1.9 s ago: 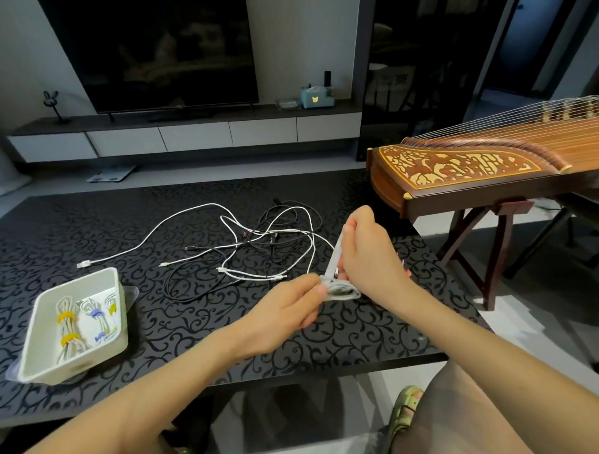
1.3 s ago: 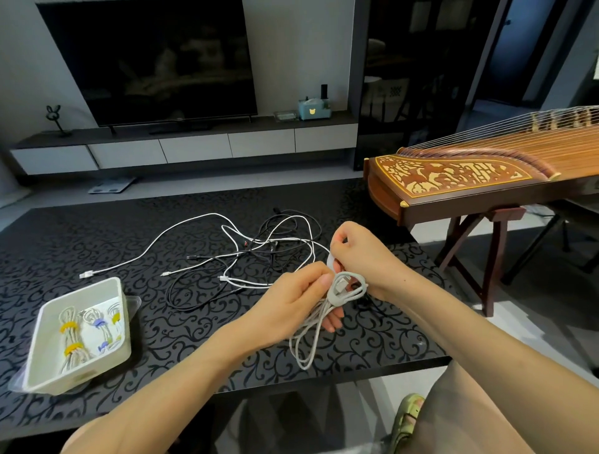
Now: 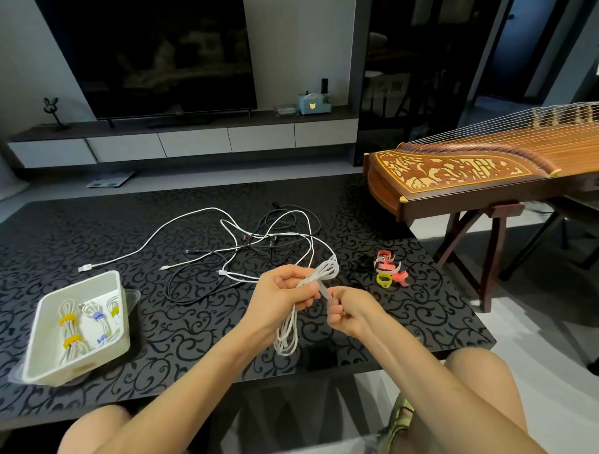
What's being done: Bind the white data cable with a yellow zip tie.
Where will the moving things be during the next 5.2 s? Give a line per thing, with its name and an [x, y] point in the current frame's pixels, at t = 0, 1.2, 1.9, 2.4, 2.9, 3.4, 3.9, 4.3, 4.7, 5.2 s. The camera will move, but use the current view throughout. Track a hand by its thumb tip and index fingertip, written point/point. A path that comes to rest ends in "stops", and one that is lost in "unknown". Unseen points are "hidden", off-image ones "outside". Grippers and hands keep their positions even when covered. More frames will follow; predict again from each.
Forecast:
coiled white data cable: [299, 295] [304, 279] [292, 300] [322, 265] [306, 312] [315, 300] [333, 277] [321, 308] [327, 282] [310, 306]
light grey cable tie: [323, 288] [302, 270] [308, 270] [318, 268] [318, 282] [320, 273] hidden hidden hidden hidden
left hand: [317, 284]/[319, 277] [303, 275]/[301, 285] [304, 271]/[278, 272] [303, 289]/[312, 290] [318, 271]/[340, 302] [324, 281]/[329, 301] [327, 287]/[320, 304] [334, 287]/[339, 307] [323, 290]/[315, 310] [321, 307]/[324, 316]
right hand: [339, 307]/[324, 295] [360, 272]/[343, 258] [311, 278]/[299, 291] [313, 269]/[307, 291] [311, 274]/[316, 300] [323, 269]/[327, 294] [318, 274]/[323, 290] [326, 272]/[322, 289] [315, 280]/[317, 293] [311, 284]/[318, 305]

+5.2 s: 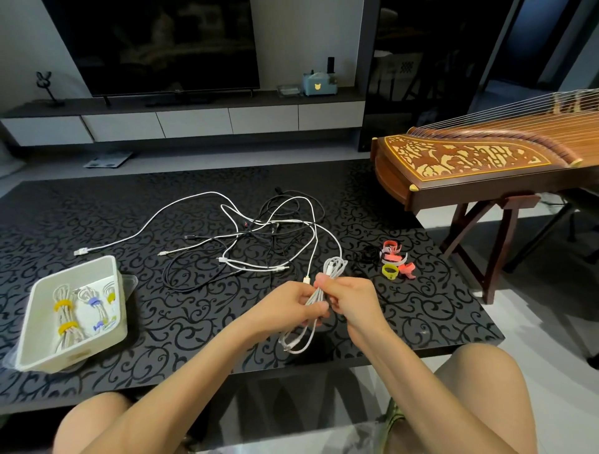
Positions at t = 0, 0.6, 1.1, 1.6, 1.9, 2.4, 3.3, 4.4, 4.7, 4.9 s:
coiled white data cable: [314, 300] [292, 268] [322, 264] [323, 271] [322, 277] [305, 280] [293, 270] [313, 289] [312, 294] [315, 284]
light grey cable tie: hidden [292, 259] [323, 252] [327, 261] [328, 269] [307, 270] [281, 248] hidden hidden hidden
yellow cable tie: [390, 271] [389, 268] [374, 271] [338, 279] [335, 293] [348, 261] [328, 295] [318, 266] [317, 282] [313, 287]
left hand: [326, 300]/[329, 310] [303, 275]/[294, 277] [343, 269]/[342, 272] [350, 289]/[323, 293] [341, 285]/[323, 301] [315, 291]/[315, 302] [300, 266]/[311, 262] [321, 310]/[325, 308] [314, 264]/[311, 308] [309, 267]/[309, 299]
right hand: [316, 277]/[324, 299] [388, 274]/[388, 276] [375, 264]/[373, 279] [340, 262]/[329, 289] [333, 287]/[323, 301] [350, 252]/[340, 257] [302, 294]/[325, 309] [319, 271]/[308, 253] [314, 282]/[319, 251] [318, 292]/[336, 268]

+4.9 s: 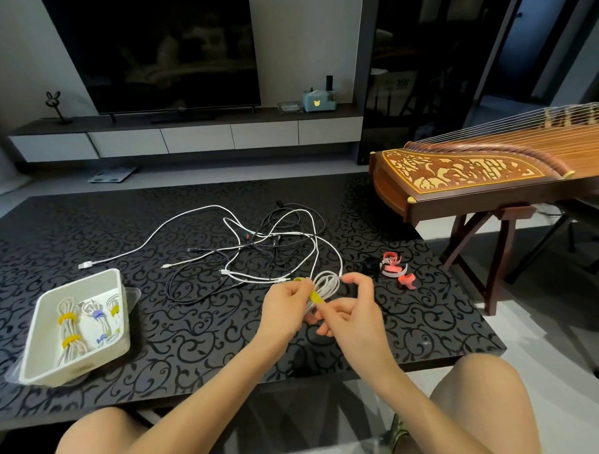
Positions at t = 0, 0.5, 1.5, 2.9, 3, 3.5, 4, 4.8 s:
coiled white data cable: [316, 294] [321, 302] [340, 315] [363, 290] [368, 286] [364, 266] [329, 294] [328, 283]
light grey cable tie: hidden hidden hidden hidden hidden hidden [314, 318] [302, 308]
yellow cable tie: [314, 297] [319, 292] [335, 302] [349, 277] [355, 277] [356, 265] [338, 282] [338, 280]
left hand: [310, 277]/[310, 310] [324, 273]/[316, 298] [339, 287]/[324, 313] [351, 272]/[363, 274] [356, 269]/[362, 271] [340, 262]/[351, 271] [330, 282]/[326, 283] [326, 285]/[319, 291]
right hand: [320, 303]/[337, 278] [332, 311]/[330, 310] [340, 280]/[340, 280] [360, 225]/[359, 228] [366, 231]/[359, 230] [374, 243]/[357, 238] [341, 296]/[336, 291] [326, 281]/[338, 281]

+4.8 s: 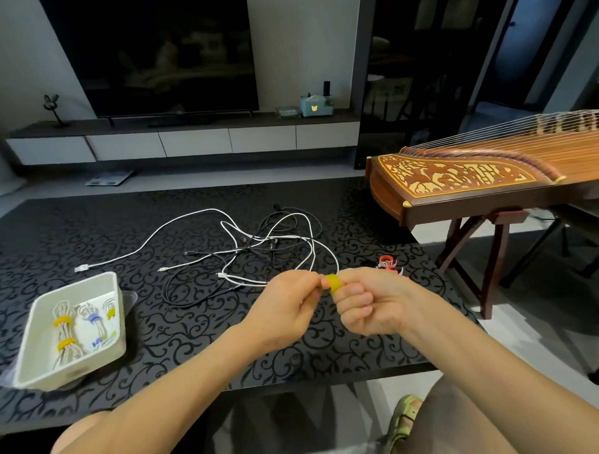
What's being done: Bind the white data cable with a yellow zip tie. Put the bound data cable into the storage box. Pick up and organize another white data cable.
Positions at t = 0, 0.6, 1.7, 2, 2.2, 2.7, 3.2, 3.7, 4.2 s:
coiled white data cable: [324, 286] [304, 273] [328, 264] [330, 274] [331, 264] [309, 274] [96, 300] [79, 306] [61, 312]
light grey cable tie: [298, 311] [288, 302] hidden hidden hidden [290, 303] hidden hidden hidden
yellow cable tie: [333, 283] [315, 258] [319, 266] [324, 274] [321, 268] [319, 260] [104, 284] [105, 298] [106, 310]
left hand: [322, 287]/[315, 294] [312, 259]/[310, 265] [311, 281]/[309, 284] [324, 277]/[311, 278] [319, 256]/[299, 266] [316, 249]/[302, 259] [114, 286]/[122, 291] [114, 291]/[128, 284] [257, 287]/[261, 294]
right hand: [321, 283]/[333, 284] [329, 280]/[315, 253] [323, 284]/[308, 284] [339, 299]/[313, 291] [336, 304]/[321, 284] [320, 265]/[319, 281] [214, 298]/[213, 307] [250, 305]/[246, 313] [285, 295]/[291, 294]

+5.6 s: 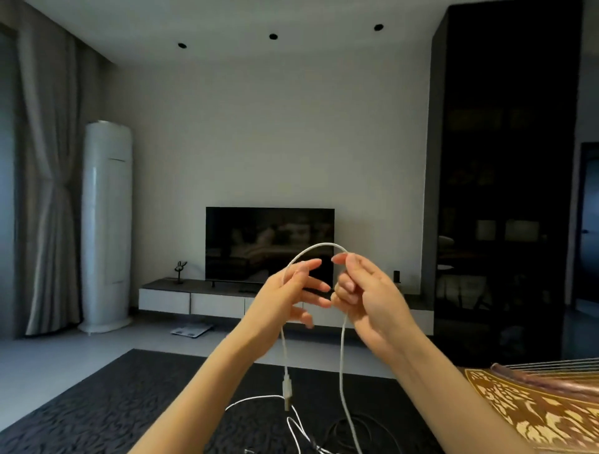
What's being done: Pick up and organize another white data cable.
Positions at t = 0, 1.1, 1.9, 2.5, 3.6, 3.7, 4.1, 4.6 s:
white data cable: [343, 323] [310, 360] [320, 355] [318, 375] [307, 370] [311, 393] [351, 417] outside
left hand: [311, 267]/[324, 262] [290, 273]/[300, 291] [347, 403]/[340, 404] [346, 365]/[353, 391] [332, 328]/[323, 363] [351, 335]/[344, 380] [392, 389]/[390, 446] outside
right hand: [348, 254]/[329, 259] [306, 360]/[291, 381] [322, 348]/[348, 344] [357, 353]/[356, 387] outside outside [369, 404]/[369, 364] outside/[375, 441]

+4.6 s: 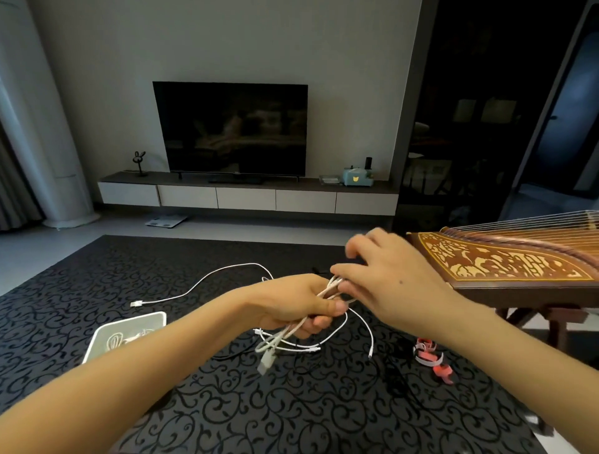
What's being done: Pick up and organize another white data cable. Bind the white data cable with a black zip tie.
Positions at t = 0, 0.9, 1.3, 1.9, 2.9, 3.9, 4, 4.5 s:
white data cable: [304, 318] [348, 387] [318, 345] [382, 352] [358, 336] [347, 301] [353, 308] [355, 299]
black cable tie: hidden [405, 370] [413, 382] [402, 372] [383, 325] [398, 273] [386, 278] [355, 310]
left hand: [346, 305]/[339, 311] [349, 380]/[334, 393] [326, 333]/[323, 352] [403, 355]/[386, 362] [378, 321]/[371, 328] [347, 282]/[356, 311] [347, 279]/[354, 319] [346, 283]/[337, 300]
right hand: [339, 283]/[334, 273] [348, 389]/[358, 384] [407, 380]/[417, 374] [398, 366]/[399, 377] [377, 327]/[382, 335] [397, 284]/[394, 264] [382, 280]/[379, 256] [367, 323]/[374, 287]

